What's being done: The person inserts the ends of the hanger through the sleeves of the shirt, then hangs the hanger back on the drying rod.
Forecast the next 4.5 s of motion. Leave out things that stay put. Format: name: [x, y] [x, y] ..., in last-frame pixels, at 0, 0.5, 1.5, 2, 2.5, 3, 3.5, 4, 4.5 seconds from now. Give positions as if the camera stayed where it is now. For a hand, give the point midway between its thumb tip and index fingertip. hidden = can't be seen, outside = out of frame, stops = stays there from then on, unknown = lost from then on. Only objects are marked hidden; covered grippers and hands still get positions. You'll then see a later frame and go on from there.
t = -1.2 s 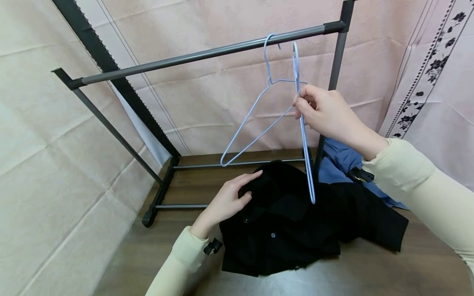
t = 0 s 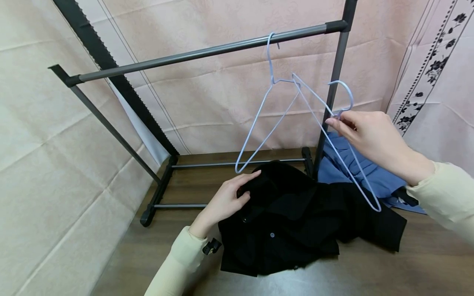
light blue wire hanger: [334, 130] [347, 128] [386, 129] [382, 135] [385, 134] [371, 146] [374, 146] [374, 149] [351, 156]
left hand: [253, 181] [248, 179] [252, 178] [253, 169] [250, 166] [247, 164] [247, 163] [245, 163] [249, 165]
right hand: [336, 128] [348, 128] [387, 124] [383, 133] [386, 133] [374, 150] [375, 149] [377, 150] [357, 160]

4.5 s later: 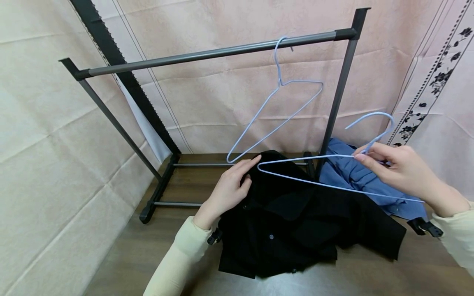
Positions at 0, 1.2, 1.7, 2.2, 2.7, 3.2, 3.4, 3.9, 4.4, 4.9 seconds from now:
light blue wire hanger: [355, 161] [332, 170] [324, 172] [316, 172] [316, 172] [319, 170] [322, 171] [322, 171] [322, 173] [319, 173]
left hand: [253, 166] [261, 167] [275, 170] [286, 173] [289, 182] [270, 177] [252, 170] [245, 166] [249, 171] [257, 172]
right hand: [362, 166] [334, 173] [326, 174] [315, 173] [316, 172] [320, 172] [323, 173] [324, 172] [324, 175] [317, 175]

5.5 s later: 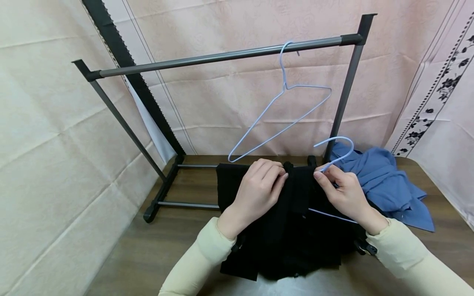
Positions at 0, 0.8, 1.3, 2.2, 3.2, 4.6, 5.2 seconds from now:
light blue wire hanger: [318, 176] [334, 177] [329, 179] [321, 182] [352, 174] [324, 189] [311, 192]
left hand: [283, 174] [249, 160] [261, 171] [286, 173] [241, 175] [251, 201] [265, 204]
right hand: [313, 174] [332, 177] [326, 180] [321, 188] [350, 171] [321, 190] [307, 193]

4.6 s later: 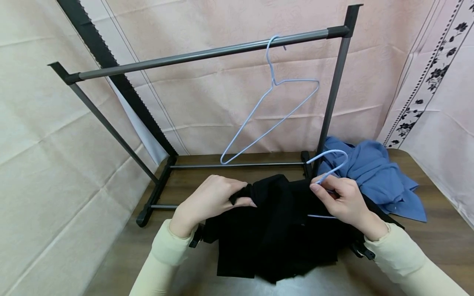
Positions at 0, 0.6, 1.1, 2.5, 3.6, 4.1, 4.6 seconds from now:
light blue wire hanger: [315, 187] [302, 191] [299, 192] [269, 157] [266, 161] [256, 159] [264, 154]
black button-up shirt: [285, 229] [284, 230] [285, 230] [283, 219] [278, 224] [278, 222] [285, 215]
left hand: [242, 202] [256, 205] [272, 203] [248, 171] [247, 176] [240, 174] [231, 175]
right hand: [312, 188] [299, 192] [295, 192] [371, 148] [285, 198] [316, 176] [338, 164]

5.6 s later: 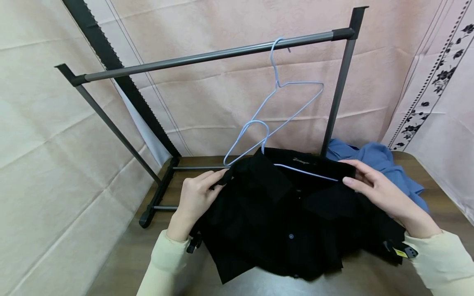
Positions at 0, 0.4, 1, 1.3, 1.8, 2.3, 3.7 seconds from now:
light blue wire hanger: [267, 160] [277, 165] [290, 172] [298, 175] [306, 178] [314, 173] [330, 167]
left hand: [225, 176] [235, 177] [246, 181] [251, 184] [258, 188] [249, 180] [230, 185]
right hand: [339, 172] [324, 181] [321, 190] [320, 189] [321, 189] [326, 185] [342, 175]

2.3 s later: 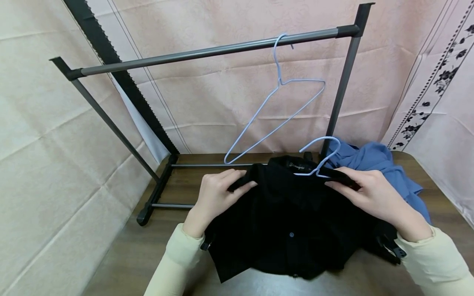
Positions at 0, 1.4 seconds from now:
light blue wire hanger: [316, 173] [332, 167]
left hand: [249, 179] [230, 184]
right hand: [328, 185] [345, 175]

